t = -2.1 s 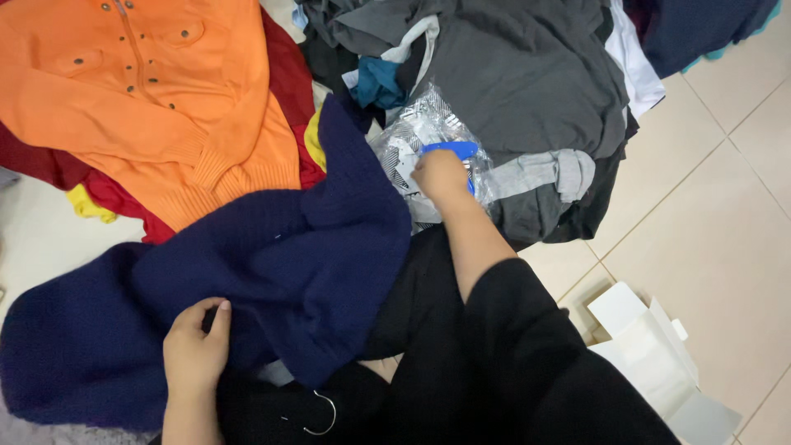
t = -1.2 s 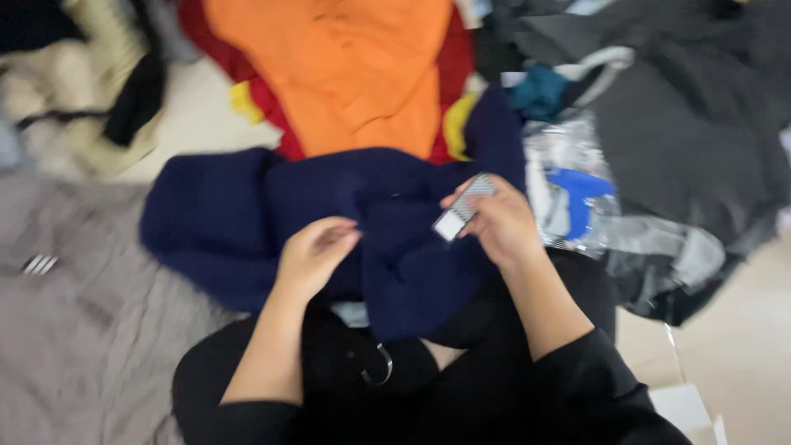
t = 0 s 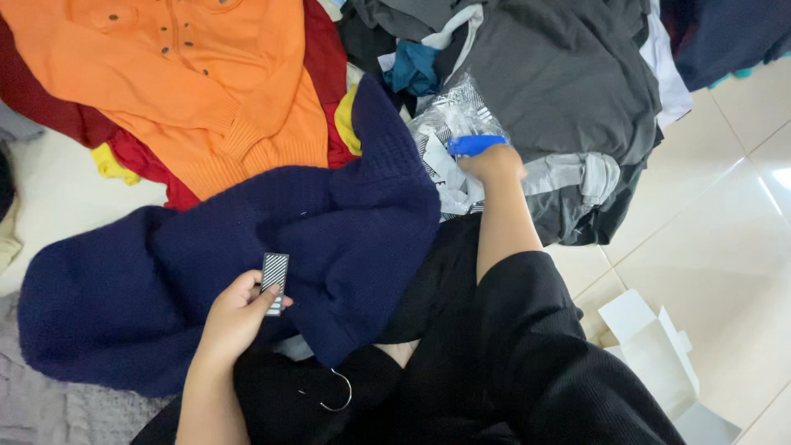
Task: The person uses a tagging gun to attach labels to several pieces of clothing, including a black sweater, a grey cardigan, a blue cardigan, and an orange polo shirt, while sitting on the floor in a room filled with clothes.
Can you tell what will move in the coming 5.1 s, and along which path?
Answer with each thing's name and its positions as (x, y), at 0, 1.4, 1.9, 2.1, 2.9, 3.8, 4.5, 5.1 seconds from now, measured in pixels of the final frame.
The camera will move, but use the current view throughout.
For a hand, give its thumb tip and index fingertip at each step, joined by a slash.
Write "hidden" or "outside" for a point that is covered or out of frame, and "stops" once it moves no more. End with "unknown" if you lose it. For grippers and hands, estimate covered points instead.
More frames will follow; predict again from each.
navy blue cardigan on hanger: (247, 260) (247, 260) (247, 260) (216, 251) (207, 257) (193, 266) (204, 262) (206, 262)
blue tagging gun: (476, 147) (353, 257) (372, 233) (370, 252) (373, 286) (368, 282) (369, 278) (365, 272)
striped paper tag: (274, 282) (268, 282) (270, 281) (265, 319) (256, 355) (263, 341) (262, 336) (252, 329)
left hand: (280, 295)/(284, 287) (277, 291)/(286, 273) (262, 303)/(257, 276) (266, 293)/(264, 289) (228, 271)/(241, 270) (246, 306)/(240, 303) (247, 304)/(242, 287) (258, 325)/(241, 278)
right hand: (463, 176)/(495, 168) (314, 269)/(306, 293) (330, 246)/(296, 259) (322, 275)/(286, 284) (324, 321)/(279, 313) (323, 310)/(288, 310) (323, 306)/(284, 299) (315, 304)/(275, 291)

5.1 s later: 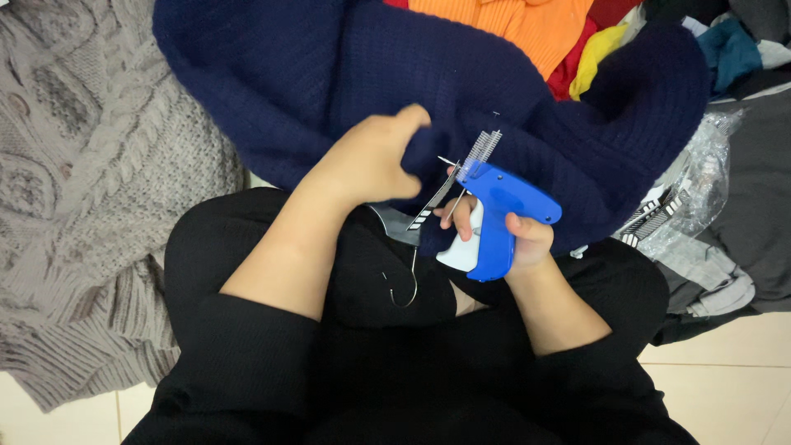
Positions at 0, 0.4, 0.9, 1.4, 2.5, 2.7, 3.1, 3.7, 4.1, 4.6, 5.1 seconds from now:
navy blue cardigan on hanger: (426, 93) (424, 89) (422, 92) (428, 87) (433, 81) (432, 82) (432, 84) (428, 89) (462, 122) (469, 162) (603, 331)
blue tagging gun: (499, 216) (492, 221) (488, 222) (490, 223) (481, 211) (475, 209) (512, 206) (701, 185) (701, 199) stops
striped paper tag: (433, 201) (427, 209) (421, 213) (421, 204) (426, 207) (414, 207) (416, 185) (416, 185) hidden hidden hidden
left hand: (413, 195)/(429, 135) (418, 170)/(418, 129) (416, 169)/(417, 133) (423, 181)/(433, 133) (438, 185)/(448, 123) (437, 177)/(439, 123) (424, 165)/(422, 124) (404, 177)/(434, 123) (409, 201)/(421, 200) (395, 265)/(398, 240) (343, 327)/(401, 317)
right hand: (514, 230)/(451, 176) (500, 233)/(451, 205) (492, 237)/(451, 217) (503, 239)/(455, 221) (479, 212)/(448, 220) (465, 212)/(442, 218) (497, 212)/(481, 218) (719, 196)/(723, 211) (510, 255)/(526, 233) (495, 246)/(514, 217) (690, 431)/(742, 394)

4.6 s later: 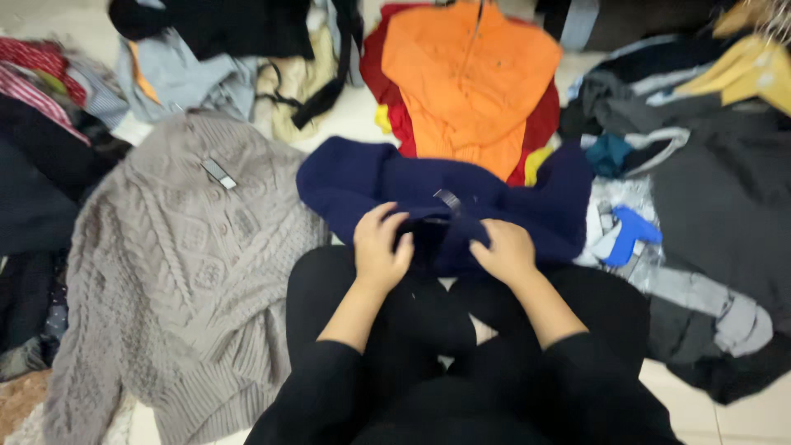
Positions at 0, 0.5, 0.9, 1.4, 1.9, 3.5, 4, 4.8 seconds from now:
navy blue cardigan on hanger: (439, 198) (479, 213) (475, 224) (477, 222) (476, 222) (427, 103) (48, 273) (231, 240)
striped paper tag: hidden hidden hidden hidden hidden outside outside (208, 179)
left hand: (405, 241)/(403, 221) (375, 228)/(391, 201) (356, 210)/(369, 189) (341, 220)/(336, 210) (368, 249)/(384, 211) (321, 210)/(313, 219) (60, 326)/(48, 312) (360, 217)/(352, 191)
right hand: (473, 253)/(481, 236) (535, 256)/(551, 234) (540, 256)/(556, 231) (554, 250)/(558, 238) (514, 261)/(527, 233) (317, 106)/(334, 40) (70, 92)/(68, 115) (471, 186)/(486, 186)

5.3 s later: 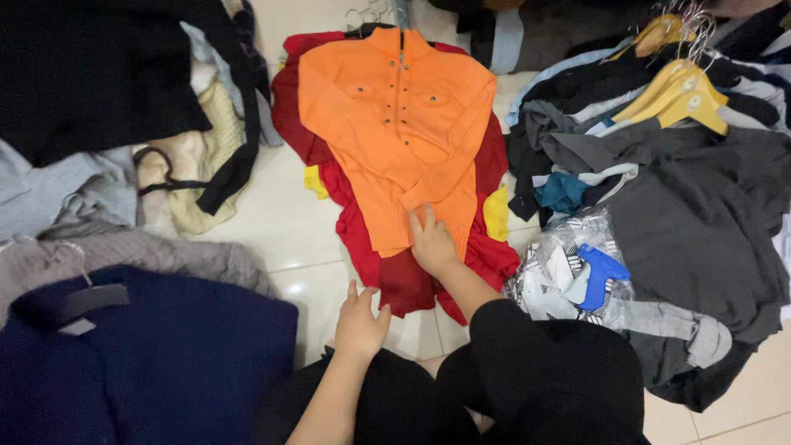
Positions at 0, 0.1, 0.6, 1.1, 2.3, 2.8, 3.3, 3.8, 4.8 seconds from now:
orange zip-neck top on hanger: (398, 136) (401, 135) (421, 182) (426, 348) (408, 282) (410, 272) (411, 272) (410, 268) (413, 266)
left hand: (390, 316)/(377, 300) (390, 315)/(378, 298) (343, 291)/(348, 283) (371, 304)/(334, 298) (379, 340)/(375, 322) (398, 323)/(391, 312) (407, 303)/(405, 307) (382, 296)/(388, 293) (395, 289)/(396, 297)
right hand: (417, 248)/(415, 219) (420, 235)/(413, 206) (481, 287)/(475, 282) (463, 289)/(470, 269) (428, 351)/(427, 320) (429, 308)/(428, 300) (440, 292)/(432, 281) (428, 293)/(427, 283) (422, 297)/(422, 297)

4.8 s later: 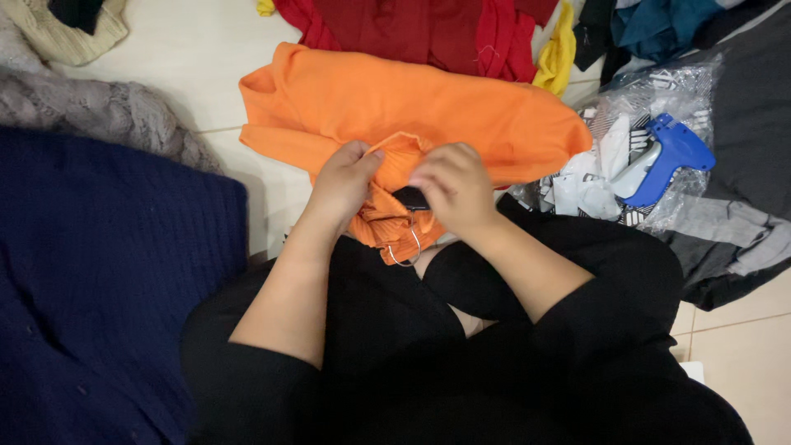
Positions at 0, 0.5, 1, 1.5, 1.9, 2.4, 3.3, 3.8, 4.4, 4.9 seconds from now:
orange zip-neck top on hanger: (408, 130) (399, 130) (415, 128) (417, 133) (428, 136) (404, 130) stops
blue tagging gun: (667, 157) (667, 157) (667, 157) (667, 157) (667, 157) (667, 157) (747, 164) (491, 184) (484, 197) (492, 199)
striped paper tag: hidden hidden hidden hidden (698, 166) (445, 195) (420, 167) (422, 162) (431, 178) (428, 187)
left hand: (380, 162)/(382, 173) (370, 160)/(366, 172) (376, 159)/(370, 168) (381, 163)/(372, 172) (405, 173)/(391, 162) (454, 215)/(451, 188) (416, 169)/(426, 168) (417, 163)/(431, 163) (437, 184)/(443, 178) (397, 205)/(382, 171)
right hand: (418, 179)/(417, 179) outside (620, 154)/(628, 153) (610, 158)/(627, 153) (682, 151)/(702, 156) (481, 186)/(488, 173) (681, 159)/(693, 170) (466, 185)/(475, 202) (452, 206)/(457, 202) (471, 207)/(454, 190)

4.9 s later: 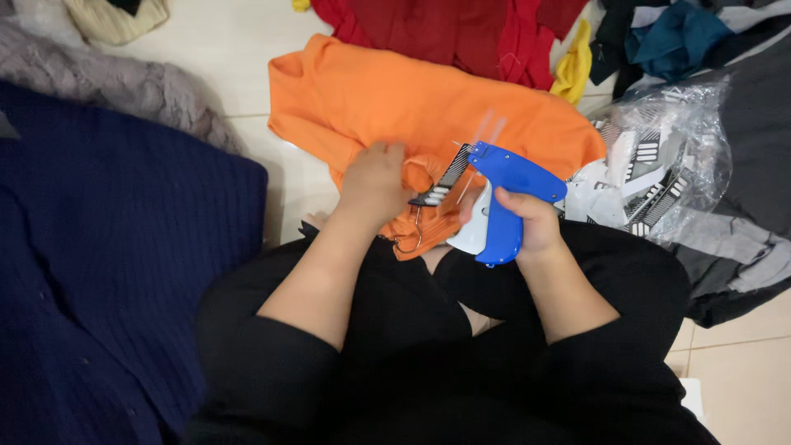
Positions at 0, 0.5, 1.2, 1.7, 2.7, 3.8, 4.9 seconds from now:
orange zip-neck top on hanger: (420, 124) (408, 119) (407, 120) (402, 116) stops
blue tagging gun: (507, 195) (510, 211) (509, 213) (508, 211) (506, 212) (515, 213) (503, 196)
striped paper tag: (447, 177) (434, 209) (426, 213) (423, 212) (425, 214) (437, 216) (433, 202)
left hand: (413, 197)/(400, 163) (401, 141)/(409, 150) (401, 137)/(401, 151) (400, 136)/(403, 150) (408, 141)/(415, 150) (438, 196)/(434, 154) (433, 173)/(424, 148)
right hand: (488, 197)/(472, 182) (496, 224)/(452, 199) (487, 224)/(450, 205) (485, 224)/(446, 211) (482, 226)/(444, 205) (495, 229)/(447, 198) (479, 214)/(453, 198)

